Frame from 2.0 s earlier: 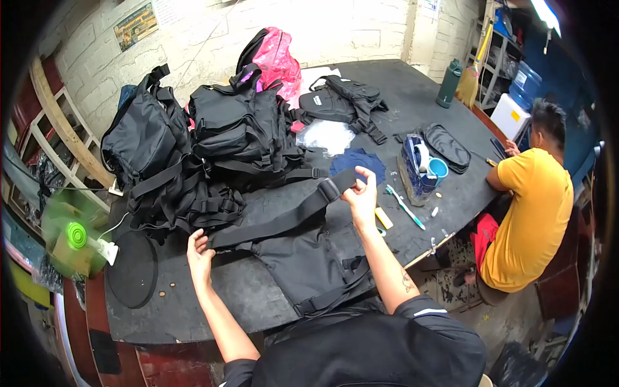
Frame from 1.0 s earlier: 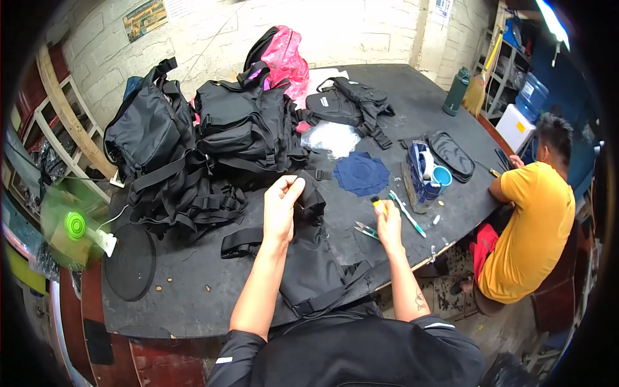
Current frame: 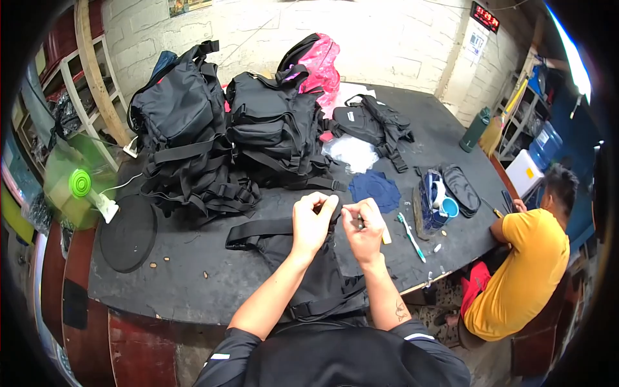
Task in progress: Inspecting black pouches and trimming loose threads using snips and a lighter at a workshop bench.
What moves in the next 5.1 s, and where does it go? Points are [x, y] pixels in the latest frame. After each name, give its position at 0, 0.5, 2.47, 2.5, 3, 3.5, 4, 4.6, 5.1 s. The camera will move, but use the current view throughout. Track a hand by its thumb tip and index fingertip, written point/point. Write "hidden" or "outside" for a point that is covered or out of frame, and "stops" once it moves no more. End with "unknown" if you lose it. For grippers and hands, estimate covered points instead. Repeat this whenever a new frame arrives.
yellow lighter: [386, 235] hidden [341, 224] [340, 225] [339, 224] [338, 226] [338, 226] [342, 217] [342, 218]
teal thread snips: [359, 222] hidden [367, 258] stops
left hand: [335, 198]/[331, 208] [319, 189]/[320, 198] [316, 187]/[318, 194] [317, 187]/[318, 195] [317, 189]/[314, 197] [312, 190]/[314, 198] [314, 191]/[315, 200] [325, 181]/[319, 187] [323, 182]/[318, 190]
right hand: [346, 212]/[349, 209] [358, 215]/[363, 208] [327, 216]/[338, 212] [327, 217]/[338, 212] [326, 219]/[337, 211] [323, 220]/[335, 213] [323, 220]/[336, 215] [324, 209]/[338, 202] [326, 211]/[337, 201]

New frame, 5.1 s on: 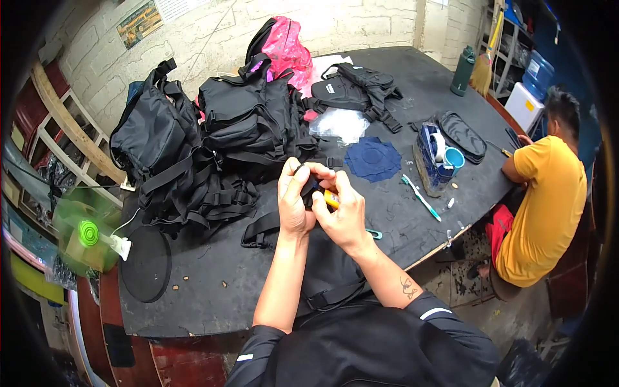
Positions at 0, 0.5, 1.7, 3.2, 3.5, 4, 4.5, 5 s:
black pouch with long buckled straps: [328, 265] [330, 263] [330, 267] [300, 218] stops
yellow lighter: [332, 199] [360, 177] [327, 198] [392, 215] stops
left hand: [304, 167]/[302, 176] [326, 174]/[322, 169] [299, 165]/[308, 172] [322, 263]/[327, 265] [327, 257]/[330, 263] [321, 259]/[324, 259] [326, 253]/[325, 239] [330, 255]/[329, 251]
right hand: [317, 195]/[326, 182] [339, 172]/[338, 179] [316, 195]/[326, 186] [331, 269]/[318, 259] [337, 266]/[327, 255] [437, 106]/[441, 103] [352, 225]/[346, 206] [340, 261]/[330, 249]

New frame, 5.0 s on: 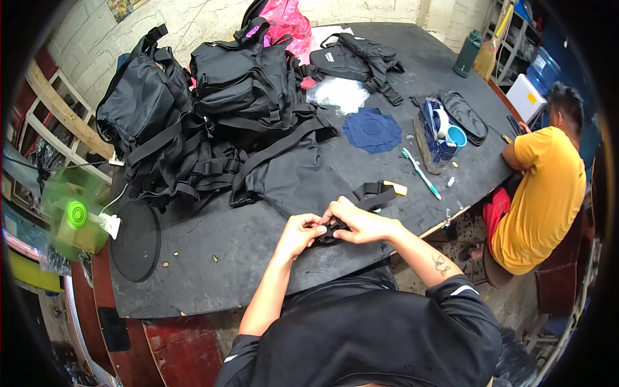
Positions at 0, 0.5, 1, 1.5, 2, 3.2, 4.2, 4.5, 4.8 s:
black pouch with long buckled straps: [299, 186] [301, 183] [301, 186] [295, 183] [290, 181] [295, 181] [302, 192] [305, 190] [259, 92]
yellow lighter: [396, 188] [396, 188] [396, 188] [396, 188] [381, 181] [379, 171] [397, 196] [400, 201] [400, 201]
left hand: [326, 228]/[326, 224] [329, 226]/[330, 222] [296, 247]/[298, 241] [350, 184]/[352, 183] [331, 158]/[335, 166] [364, 184]/[348, 172] [269, 203]/[264, 212] [291, 199]/[276, 199] [211, 71]/[198, 70]
right hand: [338, 234]/[327, 221] [331, 243]/[309, 209] [381, 180]/[390, 153] [356, 199]/[368, 158] [368, 178]/[373, 173] [364, 164]/[362, 171] [375, 195]/[383, 179] [367, 210]/[367, 196] [366, 206]/[369, 194]

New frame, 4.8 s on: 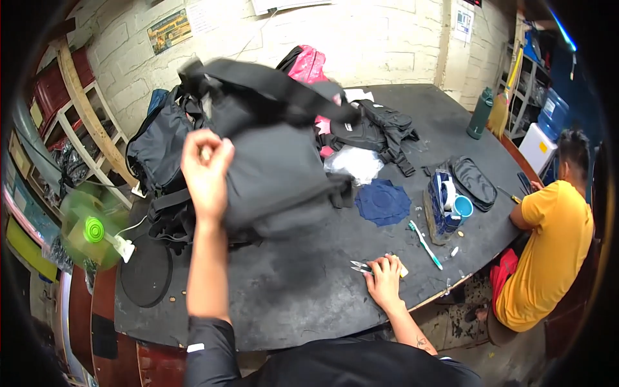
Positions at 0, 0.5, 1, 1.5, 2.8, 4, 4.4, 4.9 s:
black pouch with long buckled straps: [273, 169] [270, 115] [272, 124] [271, 120] [260, 125] stops
black Yamaha logo pouch: [383, 121] [383, 121] [383, 121] [383, 121] [383, 121] [323, 214] [311, 209] [306, 219]
left hand: [230, 146]/[219, 144] [254, 151]/[252, 132] [248, 159]/[245, 139] [240, 118]/[246, 104] [332, 254]/[325, 238] [308, 224]/[311, 206] [305, 263]/[312, 224] [294, 247]/[303, 248]
right hand: [367, 274]/[370, 264] [366, 274]/[369, 264] [366, 274]/[369, 264] [364, 275]/[367, 265] [378, 182]/[383, 172] [354, 283]/[352, 263] [330, 235]/[339, 225] [305, 261]/[314, 256]

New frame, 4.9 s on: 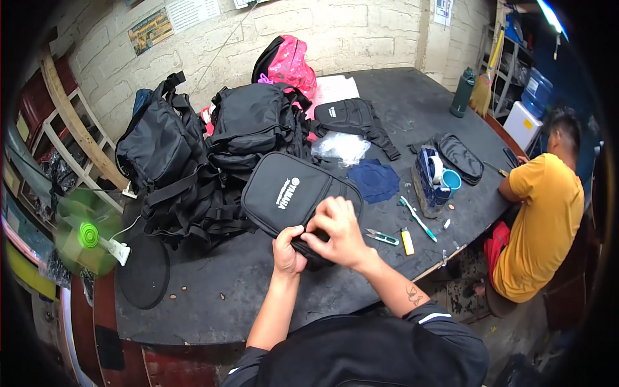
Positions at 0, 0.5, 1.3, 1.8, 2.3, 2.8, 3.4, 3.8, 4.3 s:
black Yamaha logo pouch: [301, 203] [294, 214] [286, 213] [301, 206] [299, 211] [297, 223] [288, 219] [286, 215] [311, 212]
teal and white toothbrush: [418, 219] [418, 219] [418, 219] [418, 219] [418, 219] [416, 214] [344, 251] [351, 234] [400, 223]
left hand: [294, 226]/[302, 226] [273, 242]/[290, 207] [274, 243]/[287, 214] [290, 242]/[298, 216] [286, 240]/[296, 220] [279, 236]/[285, 217] [260, 250]/[277, 213] [260, 245]/[277, 210] [283, 234]/[298, 207]
right hand: [306, 238]/[314, 232] [322, 238]/[341, 210] [316, 251]/[323, 243] [334, 235]/[340, 236] [326, 253]/[333, 253] [420, 222]/[427, 217] [360, 249]/[359, 245] [358, 241]/[356, 235] [382, 235]/[391, 214]

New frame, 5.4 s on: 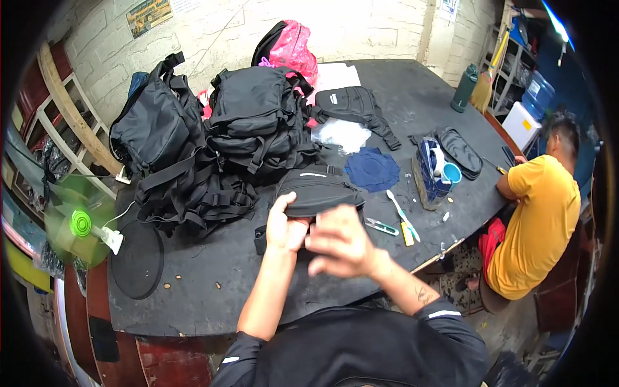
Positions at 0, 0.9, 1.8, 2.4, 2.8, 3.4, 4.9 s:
teal thread snips: [381, 226] [381, 226] [350, 217] [347, 216] [340, 214] [349, 200] [368, 233]
black Yamaha logo pouch: [314, 195] [321, 179] [318, 197] [317, 197] [321, 196] [327, 196] [298, 180]
left hand: [290, 192]/[304, 185] [270, 199]/[308, 186] [319, 209]/[324, 208] [306, 210]/[317, 213] [314, 208]/[328, 217] [322, 212]/[332, 219] [267, 191]/[280, 177]
right hand: [312, 272]/[313, 238] [344, 201]/[328, 199] [335, 218]/[342, 210] [343, 220]/[347, 210] [342, 218]/[346, 212] [353, 198]/[360, 199] [348, 228]/[349, 237]

